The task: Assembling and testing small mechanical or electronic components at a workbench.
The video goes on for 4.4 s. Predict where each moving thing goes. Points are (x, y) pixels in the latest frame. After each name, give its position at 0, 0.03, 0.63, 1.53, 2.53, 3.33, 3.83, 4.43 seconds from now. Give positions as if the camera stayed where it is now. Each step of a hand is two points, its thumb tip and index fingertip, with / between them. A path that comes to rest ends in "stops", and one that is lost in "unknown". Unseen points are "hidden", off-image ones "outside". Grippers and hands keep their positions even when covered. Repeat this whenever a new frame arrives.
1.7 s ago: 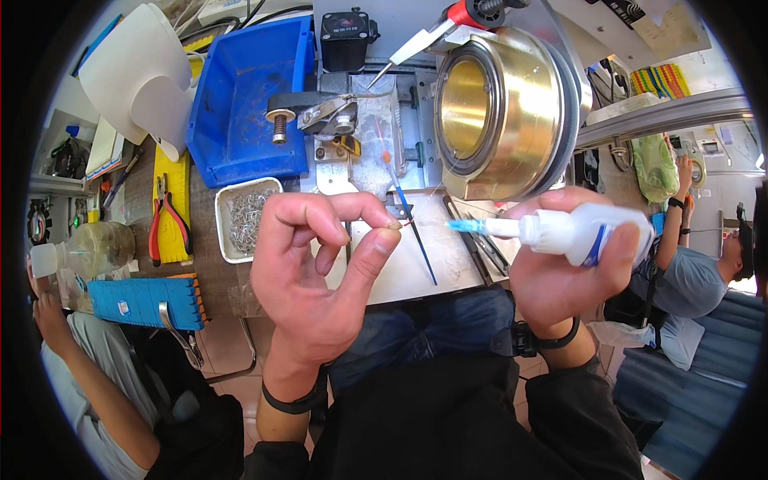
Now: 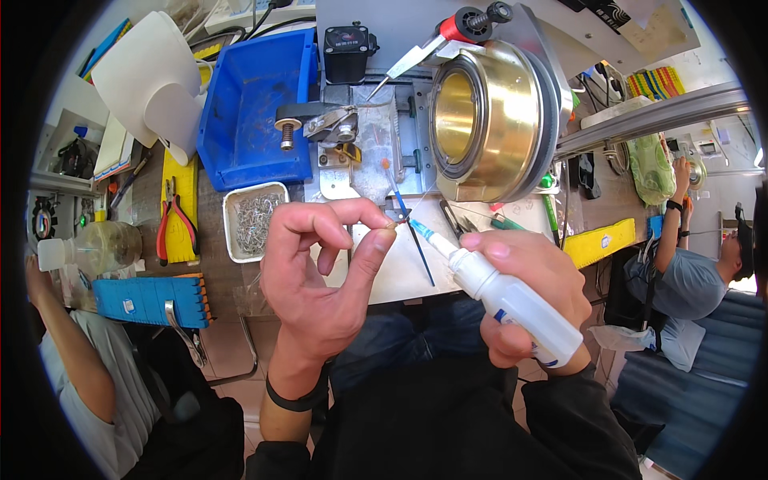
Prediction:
white glue bottle with needle tip: (514, 306) (511, 306) (635, 247) (666, 91) hidden hidden hidden hidden
dark metal utility knife: (452, 221) (452, 221) (452, 221) (452, 221) (482, 245) (568, 361) (461, 271) (451, 267)
small metal hook: (400, 222) (400, 222) (395, 215) (376, 208) (391, 216) stops
left hand: (388, 235)/(338, 232) (388, 235)/(338, 232) (380, 224)/(343, 228) (360, 218)/(324, 222) (374, 223)/(334, 227) (378, 224)/(339, 228) (374, 229)/(337, 233) (379, 228)/(347, 240)
right hand: (472, 343)/(493, 243) (468, 345)/(489, 245) (667, 263)/(634, 225) (653, 82)/(652, 111) (479, 261)/(462, 234) (527, 321)/(550, 289) (466, 266)/(467, 247) (464, 273)/(462, 251)

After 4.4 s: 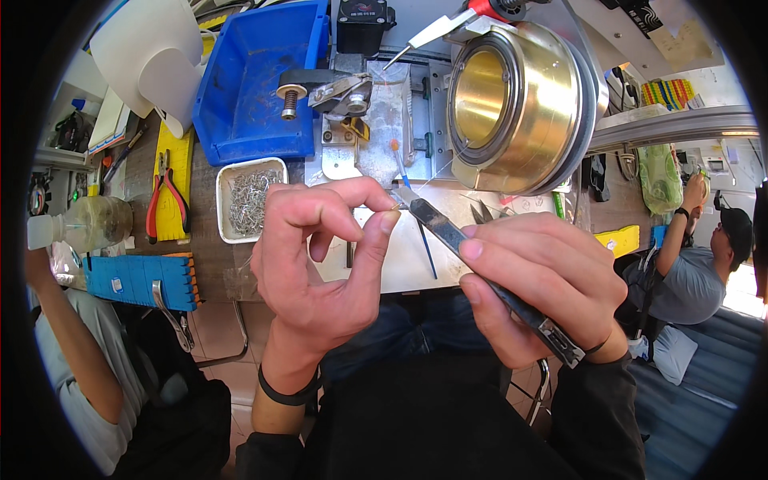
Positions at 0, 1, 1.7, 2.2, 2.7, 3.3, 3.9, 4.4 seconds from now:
dark metal utility knife: (490, 271) (497, 280) (490, 287) (486, 294) (488, 298) (501, 312) (488, 280) (495, 280)
small metal hook: (401, 208) (403, 208) (405, 213) (408, 217) (411, 219) (422, 227) (394, 200) (382, 140)
left hand: (384, 215)/(349, 226) (385, 216)/(352, 230) (386, 220)/(350, 233) (394, 224)/(355, 236) (394, 224)/(357, 239) (402, 234)/(368, 250) (381, 209)/(331, 214) (366, 145)/(325, 154)
right hand: (476, 270)/(478, 247) (485, 281)/(485, 258) (479, 299)/(483, 276) (476, 306)/(483, 285) (478, 312)/(486, 289) (495, 320)/(500, 300) (501, 296)/(491, 277) (512, 208)/(506, 181)

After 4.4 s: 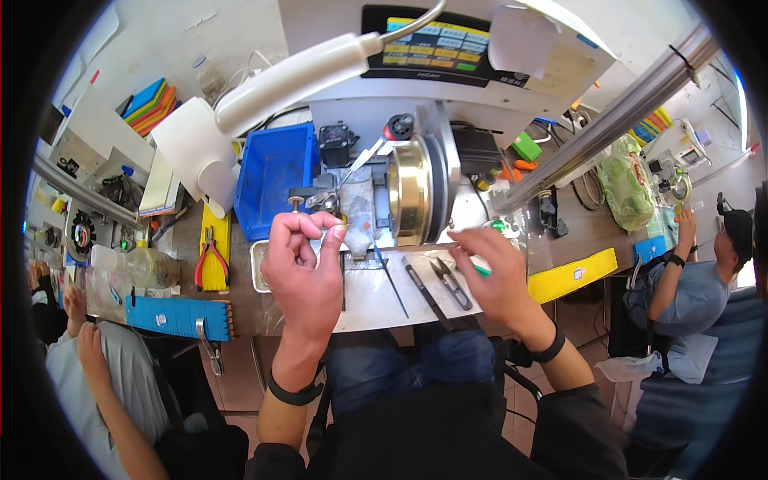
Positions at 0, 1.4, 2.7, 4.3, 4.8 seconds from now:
small metal hook: (347, 223) (491, 301) (464, 304) hidden hidden
left hand: (339, 227)/(316, 234) (472, 300)/(481, 287) (444, 267)/(468, 250) (580, 282)/(607, 249) (556, 266)/(566, 204)
right hand: (454, 256)/(446, 238) (506, 317)/(496, 312) (478, 317)/(480, 304) unknown

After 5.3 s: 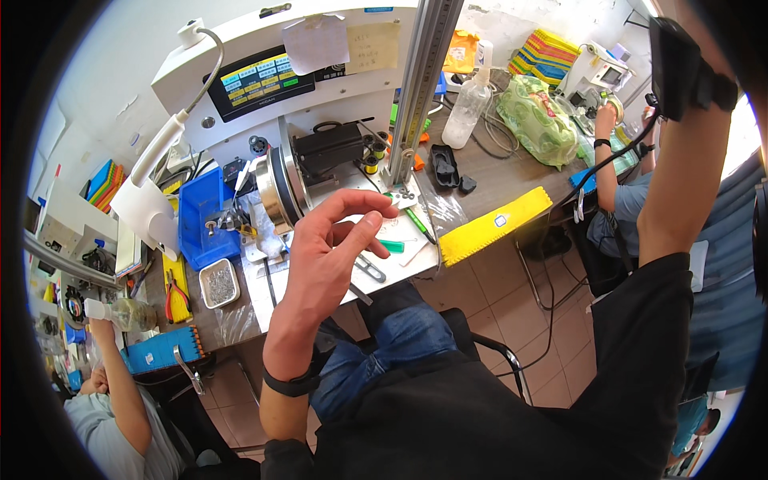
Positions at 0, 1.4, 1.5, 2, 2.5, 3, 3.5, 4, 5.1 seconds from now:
small metal hook: hidden (491, 293) (491, 293) (487, 287) (488, 286) (500, 304) (539, 306) (553, 272) (484, 290)
left hand: (381, 215)/(387, 203) (485, 286)/(490, 282) (486, 283)/(492, 282) (482, 276)/(490, 285) (481, 275)/(487, 283) (486, 285)/(490, 268) (473, 274)/(484, 263) (486, 310)/(490, 292) (479, 303)/(478, 297)

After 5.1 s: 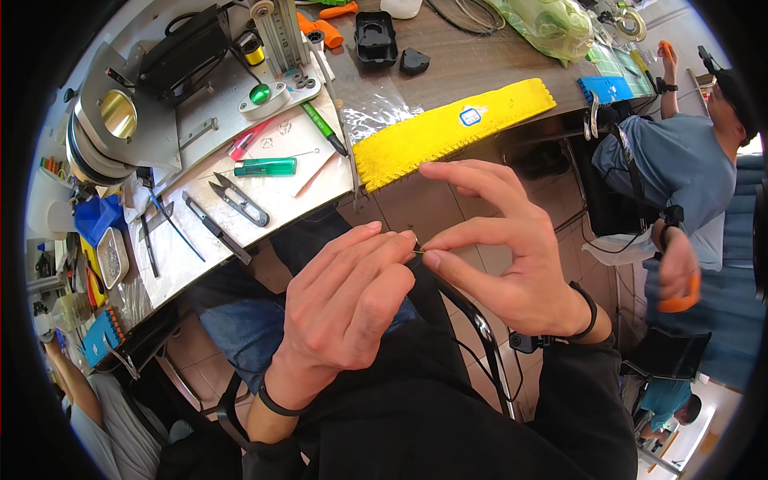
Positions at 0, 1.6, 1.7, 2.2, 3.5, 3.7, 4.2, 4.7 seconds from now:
small metal hook: (416, 245) (406, 280) (407, 278) (403, 271) (416, 272) (419, 272) (418, 271) (413, 275)
left hand: (403, 274)/(399, 264) (394, 275)/(400, 261) (394, 272)/(400, 259) (386, 267)/(395, 255) (397, 267)/(407, 253) stops
right hand: (442, 259)/(441, 244) (425, 296)/(415, 274) (424, 294)/(418, 275) (425, 293)/(417, 273) (441, 263)/(432, 253) (439, 268)/(432, 264) (435, 272)/(431, 269) (438, 273)/(443, 265)

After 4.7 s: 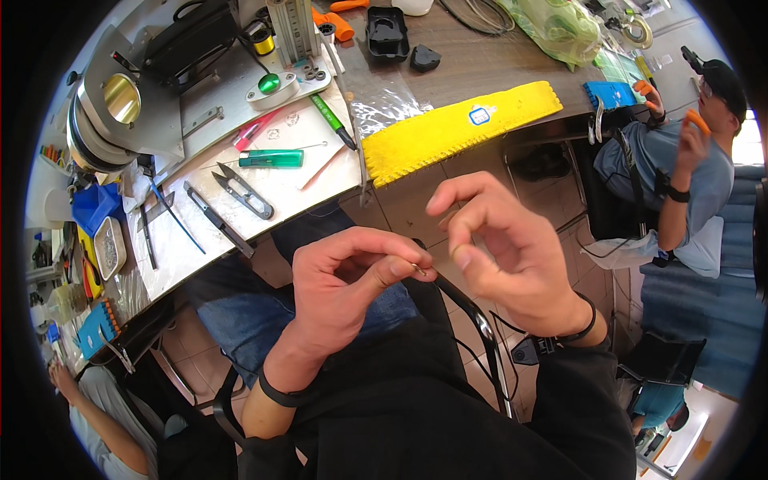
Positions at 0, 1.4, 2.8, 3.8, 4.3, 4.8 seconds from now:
small metal hook: (422, 271) (412, 262) (410, 267) (407, 259) (521, 164) (488, 140)
left hand: (408, 264)/(415, 252) (399, 257)/(412, 239) (398, 265)/(412, 247) (395, 252)/(405, 245) (440, 137)/(442, 125) (479, 125)/(464, 118)
right hand: (449, 270)/(454, 262) (427, 280)/(424, 271) (423, 284)/(421, 275) (421, 275)/(415, 263) (531, 175)/(518, 169) (496, 148)/(484, 146)

